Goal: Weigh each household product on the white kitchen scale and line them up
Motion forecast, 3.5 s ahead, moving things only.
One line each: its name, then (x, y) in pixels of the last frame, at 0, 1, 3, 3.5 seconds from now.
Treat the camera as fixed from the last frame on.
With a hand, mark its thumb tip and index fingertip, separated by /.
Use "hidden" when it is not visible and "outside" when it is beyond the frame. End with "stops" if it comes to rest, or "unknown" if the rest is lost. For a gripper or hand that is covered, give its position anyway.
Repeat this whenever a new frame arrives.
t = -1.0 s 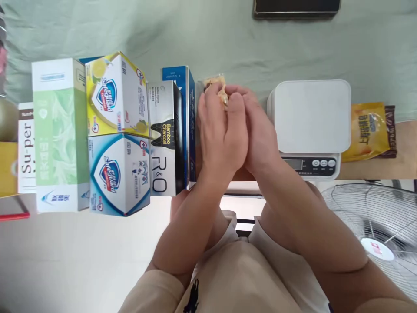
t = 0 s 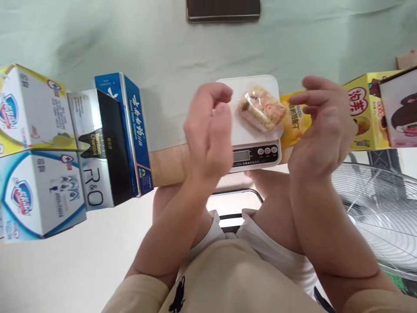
pastry in clear wrapper: (261, 109) (273, 107) (321, 108) (321, 110)
left hand: (225, 100)/(239, 101) (267, 125)/(262, 107) (250, 135)/(272, 109) (235, 125)/(265, 106)
right hand: (323, 110)/(285, 102) (283, 133)/(269, 111) (330, 112)/(336, 103) (330, 117)/(346, 103)

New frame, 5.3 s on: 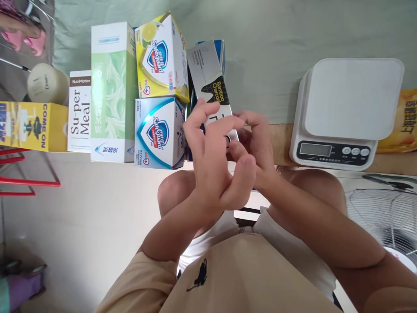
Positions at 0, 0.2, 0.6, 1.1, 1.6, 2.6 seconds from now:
silver R&O toothpaste box: (212, 94) (211, 98) (290, 86) outside outside outside
left hand: (250, 162)/(249, 133) (248, 157)/(235, 112) (302, 184)/(291, 126) outside (388, 155)/(371, 99) (367, 149)/(366, 115)
right hand: (230, 146)/(229, 134) (225, 144)/(230, 113) (274, 162)/(284, 115) (402, 148)/(403, 106) (373, 149)/(377, 116) (345, 154)/(377, 119)

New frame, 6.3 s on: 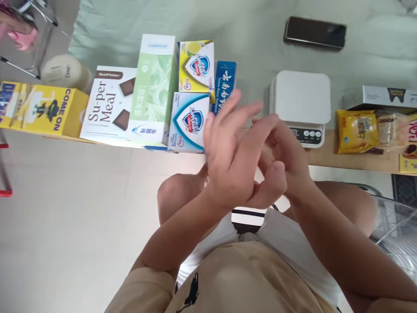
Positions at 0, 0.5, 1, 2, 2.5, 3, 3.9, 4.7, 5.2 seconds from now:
blue and white soap box: (190, 123) (151, 132) (325, 144) (403, 161) (354, 105) (347, 110) (333, 118) (332, 126) (332, 126)
white kitchen scale: (301, 108) (301, 108) (301, 108) (301, 108) (292, 105) (278, 101) (284, 97) stops
left hand: (271, 154)/(284, 124) (228, 169)/(239, 141) (323, 183)/(365, 172) (382, 168)/(414, 151) (311, 93)/(307, 78) (299, 102)/(278, 81) (366, 147)/(364, 118) (257, 123)/(251, 77) unknown

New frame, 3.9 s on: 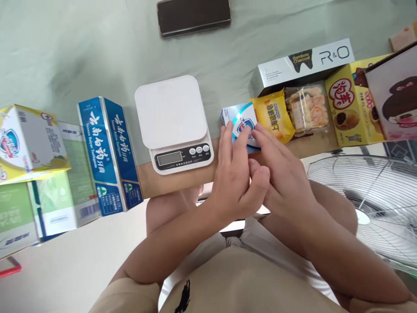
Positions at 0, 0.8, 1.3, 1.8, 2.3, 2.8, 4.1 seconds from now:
blue and white soap box: (240, 124) (246, 131) stops
yellow and white soap box: (29, 143) (29, 143) (29, 143) (19, 149) (127, 134) (178, 125) (175, 112)
left hand: (260, 170)/(256, 127) outside unknown
right hand: (248, 161)/(246, 129) (137, 193)/(111, 183) (63, 199)/(15, 171) (45, 182)/(4, 172) (133, 150)/(128, 156) (189, 160)/(182, 138) (181, 154)/(173, 121)

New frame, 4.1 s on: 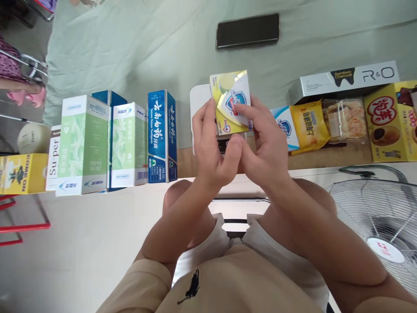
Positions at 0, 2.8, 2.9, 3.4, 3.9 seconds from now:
silver R&O toothpaste box: (344, 81) (344, 81) (344, 81) (333, 82) (326, 83)
blue and white soap box: (285, 129) (286, 118) (284, 116) (288, 120) (289, 117)
yellow and white soap box: (231, 103) (276, 80) stops
left hand: (236, 138)/(227, 98) (286, 109)/(269, 84) (284, 107)/(268, 82) (300, 103)/(273, 94) (308, 103)/(275, 95)
right hand: (231, 136)/(231, 109) (291, 138)/(290, 104) (288, 129)/(287, 98) (305, 105)/(303, 86) (303, 110)/(300, 85)

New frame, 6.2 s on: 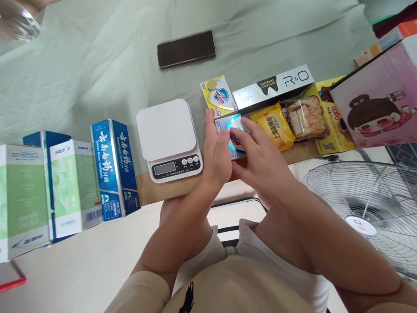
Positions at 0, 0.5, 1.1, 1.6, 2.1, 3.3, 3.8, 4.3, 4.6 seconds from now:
green and white toothpaste box: (74, 187) (74, 187) (74, 187) (74, 187) (74, 187) (61, 198) outside (101, 148) (122, 153)
right hand: (232, 159)/(228, 133) (235, 163)/(219, 150) (143, 203)/(137, 208) (111, 224)/(95, 206) (104, 227)/(77, 219) (95, 237)/(78, 215) (78, 250)/(55, 218) (152, 190)/(146, 156) (170, 182)/(164, 149)

